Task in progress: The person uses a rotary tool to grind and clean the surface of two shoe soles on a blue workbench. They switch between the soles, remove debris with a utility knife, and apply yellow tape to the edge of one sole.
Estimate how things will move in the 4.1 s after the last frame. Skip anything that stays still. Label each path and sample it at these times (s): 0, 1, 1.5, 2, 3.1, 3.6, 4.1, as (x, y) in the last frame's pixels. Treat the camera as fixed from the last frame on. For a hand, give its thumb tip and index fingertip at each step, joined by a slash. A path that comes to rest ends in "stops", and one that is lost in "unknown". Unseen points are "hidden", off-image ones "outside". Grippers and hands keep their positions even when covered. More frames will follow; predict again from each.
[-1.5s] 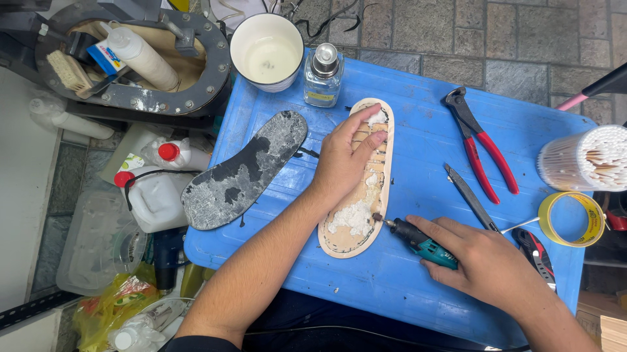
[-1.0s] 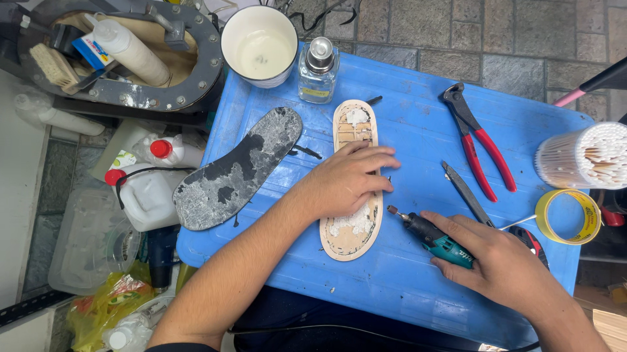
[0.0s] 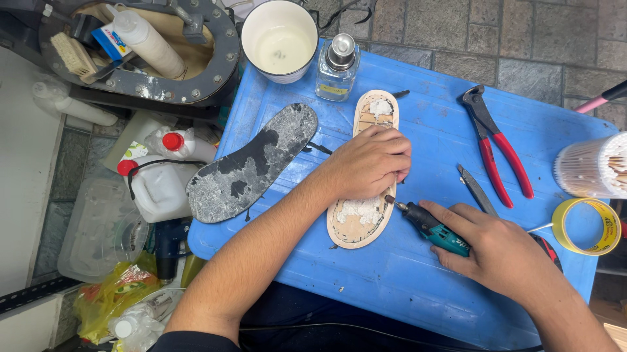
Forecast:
teal and black rotary tool: (443, 236) (440, 243) (442, 240) (461, 231) (453, 239) stops
tan shoe sole: (368, 170) (368, 171) (368, 170) (379, 159) stops
small brown sanding band: (390, 199) (384, 207) (387, 203) (408, 190) (399, 201) stops
left hand: (395, 175)/(393, 179) (394, 176)/(393, 177) (396, 175)/(393, 176) (413, 159)/(407, 159) (426, 168)/(409, 156) stops
right hand: (430, 255)/(418, 200) (431, 259)/(413, 206) (431, 258)/(416, 203) (445, 248)/(438, 194) (441, 257)/(429, 203) stops

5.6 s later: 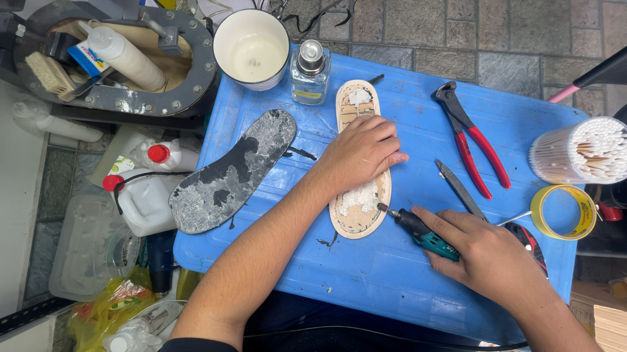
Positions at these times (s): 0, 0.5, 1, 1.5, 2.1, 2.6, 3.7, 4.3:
teal and black rotary tool: (435, 242) (435, 241) (434, 241) (434, 241) (433, 241) (496, 203) (413, 212) (405, 217)
tan shoe sole: (361, 160) (360, 160) (360, 160) (360, 160) (360, 160) (344, 167) stops
small brown sanding band: (382, 206) (382, 206) (381, 206) (381, 206) (380, 206) (507, 108) (413, 130) (397, 136)
right hand: (427, 259)/(411, 204) (426, 259)/(412, 205) (426, 258)/(411, 205) (426, 259)/(411, 206) (425, 259)/(411, 204) (490, 195)/(493, 153) (425, 199)/(394, 168) (414, 201)/(382, 170)

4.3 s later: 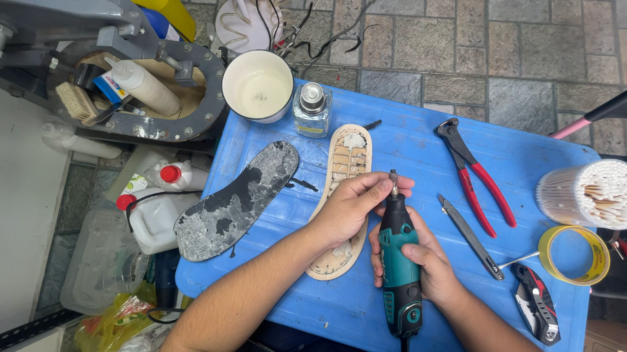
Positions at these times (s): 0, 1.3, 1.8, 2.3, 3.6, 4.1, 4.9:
teal and black rotary tool: (400, 259) (373, 251) (310, 248) (299, 245) (306, 244) stops
slim metal utility knife: (471, 238) (471, 238) (471, 238) (469, 218) (451, 235) (452, 233) (444, 238)
small brown sanding band: (393, 176) (390, 169) (387, 222) (386, 221) (392, 233) (392, 234) hidden
left hand: (388, 183)/(408, 185) (386, 181)/(409, 187) (381, 235)/(380, 220) (389, 235)/(381, 221) (392, 245)/(387, 241) (394, 246)/(390, 241) (390, 240)/(384, 245)
right hand: (408, 245)/(379, 207) (383, 250)/(384, 208) (411, 224)/(411, 217) (444, 210)/(450, 200) (426, 249)/(426, 238) (426, 248)/(426, 238) (422, 248)/(421, 237)

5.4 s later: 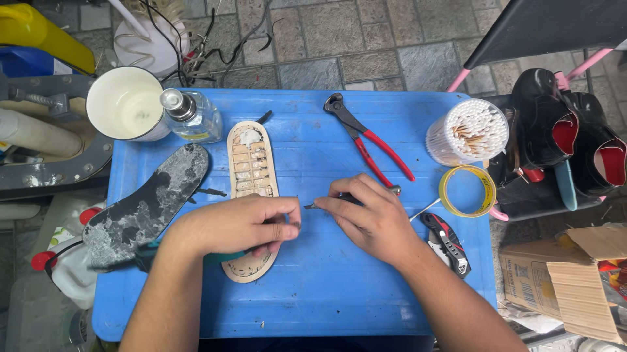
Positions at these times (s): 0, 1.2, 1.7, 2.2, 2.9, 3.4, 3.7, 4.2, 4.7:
teal and black rotary tool: (201, 251) (179, 211) (181, 208) (182, 208) (184, 207) (184, 208) (188, 209) (183, 212) (183, 211)
slim metal utility knife: (353, 198) (339, 199) (338, 200) (338, 207) (338, 213) (337, 218) (339, 214) stops
left hand: (297, 232)/(289, 235) (275, 219)/(278, 206) (274, 218)/(280, 205) (279, 217)/(281, 210) (280, 218)/(282, 208) (282, 219)/(283, 209) (282, 215)/(283, 207) (266, 218)/(270, 206) (269, 212)/(271, 210)
right hand: (332, 214)/(318, 200) (306, 214)/(295, 201) (304, 215)/(294, 202) (302, 218)/(294, 201) (302, 221)/(293, 205) (299, 225)/(293, 206) (301, 218)/(299, 206) stops

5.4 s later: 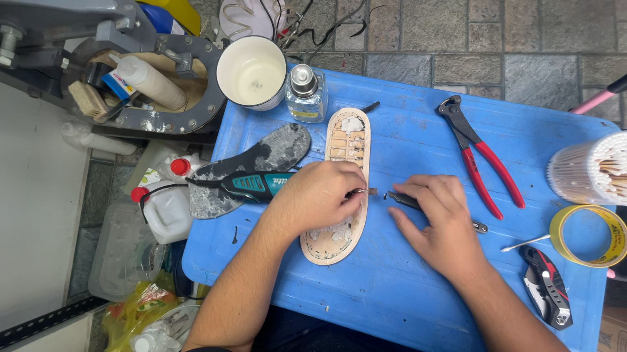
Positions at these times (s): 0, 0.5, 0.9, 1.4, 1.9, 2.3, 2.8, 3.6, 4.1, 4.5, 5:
teal and black rotary tool: (274, 187) (287, 194) (265, 190) (292, 200) (291, 195) stops
slim metal utility knife: (435, 211) (481, 209) stops
small brown sanding band: (372, 192) (385, 206) (422, 192) (424, 202) (427, 198) (407, 199) stops
yellow tape roll: (588, 236) (588, 236) (588, 236) (588, 236) (588, 236) (588, 236) (588, 236) (445, 189) (418, 171) (415, 173) (432, 207)
left hand: (360, 199)/(360, 194) (368, 214)/(367, 205) (350, 192)/(349, 184) (380, 210)/(377, 202) (378, 212)/(381, 193) (387, 206)/(385, 196) (395, 202)/(391, 193) (399, 191)/(404, 159) (391, 187)/(394, 165) (384, 177)/(379, 168) (389, 179)/(385, 176)
right hand: (393, 213)/(397, 190) (384, 216)/(389, 206) (421, 199)/(424, 188) (421, 209)/(425, 195) (420, 204)/(429, 194) (407, 208)/(405, 187) (507, 215)/(516, 207) (461, 222)/(457, 210) (421, 208)/(422, 197) (419, 208)/(419, 198) (436, 222)/(441, 206)

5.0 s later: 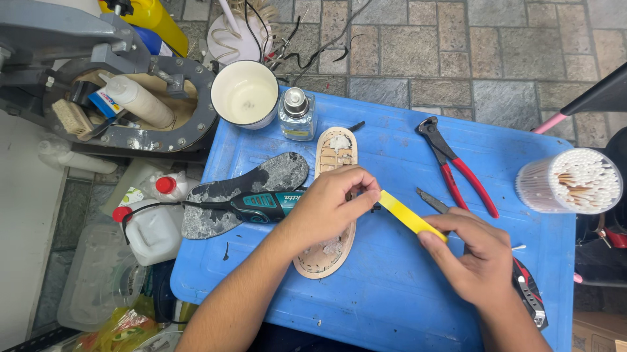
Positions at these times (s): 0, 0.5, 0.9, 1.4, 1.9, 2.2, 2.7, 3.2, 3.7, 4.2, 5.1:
yellow tape roll: (416, 219) (395, 250) (384, 245) stops
left hand: (377, 194)/(372, 191) (382, 204)/(379, 202) (379, 204)/(377, 200) (379, 206)/(374, 203) (379, 207)/(378, 201) (374, 202)/(378, 203) (381, 208)/(373, 206) (383, 207)/(371, 210) (352, 234)/(361, 201) (365, 221)/(359, 206) (363, 219)/(360, 202)
right hand: (420, 233)/(424, 218) (407, 263)/(396, 234) (380, 277)/(377, 270) (386, 272)/(384, 267) (385, 271)/(383, 268) (385, 271)/(383, 268) (384, 272)/(382, 268) stops

